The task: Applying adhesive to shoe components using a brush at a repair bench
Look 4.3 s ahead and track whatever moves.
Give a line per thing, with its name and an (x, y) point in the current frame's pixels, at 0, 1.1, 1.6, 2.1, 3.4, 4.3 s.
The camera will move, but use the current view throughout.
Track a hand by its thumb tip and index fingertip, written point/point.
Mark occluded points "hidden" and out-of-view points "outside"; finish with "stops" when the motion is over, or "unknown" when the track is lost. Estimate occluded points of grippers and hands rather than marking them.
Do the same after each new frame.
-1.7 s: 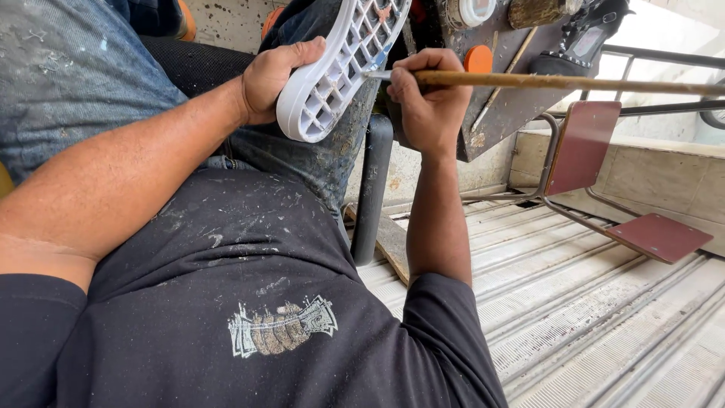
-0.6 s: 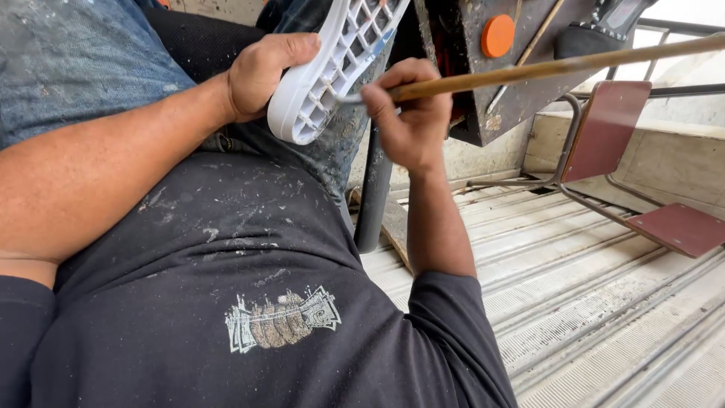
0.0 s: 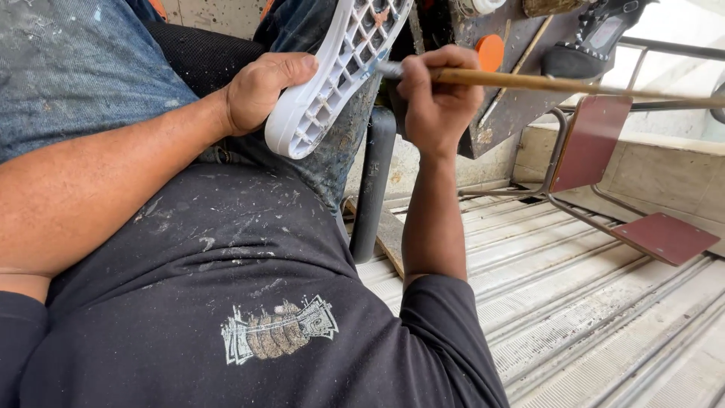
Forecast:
white lattice shoe sole: (342, 62) (337, 79) (335, 73) (332, 75) (308, 93) (327, 98)
long wooden-handled glue brush: (555, 85) (495, 121) (519, 147) (519, 110) outside (566, 70)
left hand: (315, 62)/(327, 92) (315, 61)/(316, 91) (307, 53)/(328, 91) (302, 52)/(323, 91) (291, 70)/(326, 88) (325, 76)/(343, 65)
right hand: (411, 56)/(427, 63) (342, 134)/(362, 133) (364, 105)/(381, 116) (366, 89)/(380, 100) outside (455, 57)/(478, 55)

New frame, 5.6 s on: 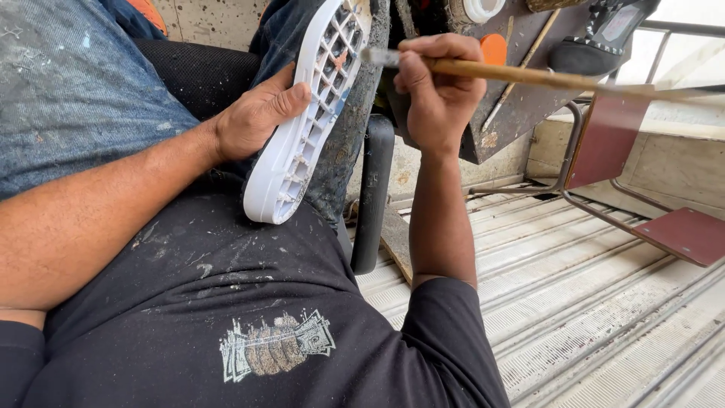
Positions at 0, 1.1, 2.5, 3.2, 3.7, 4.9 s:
white lattice shoe sole: (309, 113) (310, 114) (298, 120) (311, 117) (302, 132) (304, 130)
long wooden-handled glue brush: (549, 78) (553, 112) outside (607, 76) (642, 54) (498, 125)
left hand: (304, 90)/(330, 71) (304, 91)/(328, 78) (288, 73)/(331, 97) (307, 74)/(336, 73) (301, 78)/(331, 86) (298, 75)/(335, 85)
right hand: (403, 60)/(422, 62) (397, 77)/(404, 79) outside outside/(563, 30) (592, 30)/(592, 26) (382, 43)/(392, 52)

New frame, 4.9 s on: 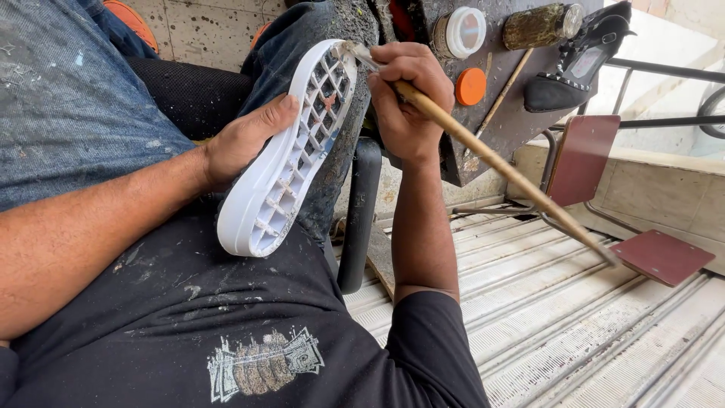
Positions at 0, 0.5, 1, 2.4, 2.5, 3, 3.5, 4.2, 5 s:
white lattice shoe sole: (297, 150) (296, 145) (294, 145) (285, 137) stops
long wooden-handled glue brush: (481, 151) (543, 116) (481, 86) (515, 116) (501, 145) (513, 72) (519, 89) (521, 113) (528, 89)
left hand: (293, 98)/(328, 107) (293, 96)/(324, 113) (292, 101)/(324, 107) (276, 89)/(309, 112) (276, 89)/(307, 113) (277, 87)/(310, 115) stops
right hand: (374, 72)/(384, 81) (382, 75)/(391, 79) (372, 102)/(385, 101) (376, 43)/(389, 44) (377, 46)/(387, 51) (346, 76)/(360, 78) (346, 79)/(358, 83) (343, 108)/(357, 115) (363, 79)/(380, 83)

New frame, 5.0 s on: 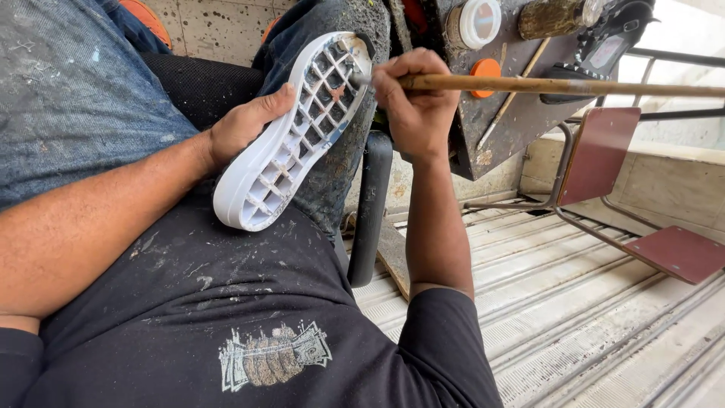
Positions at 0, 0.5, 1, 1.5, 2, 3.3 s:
white lattice shoe sole: (296, 133) (295, 135) (292, 130) (294, 141) (293, 141) (292, 19)
long wooden-handled glue brush: (544, 85) (515, 112) (504, 121) (514, 154) (523, 162) (452, 22)
left hand: (290, 90)/(323, 116) (289, 88)/(316, 123) (291, 84)/(324, 115) (308, 88)/(324, 118) (305, 103)/(322, 140) (310, 69)/(295, 1)
right hand: (374, 78)/(392, 81) (352, 77)/(365, 81) (345, 105)/(352, 115) (345, 123)/(353, 133) (387, 95)/(398, 109) (328, 139)/(355, 89)

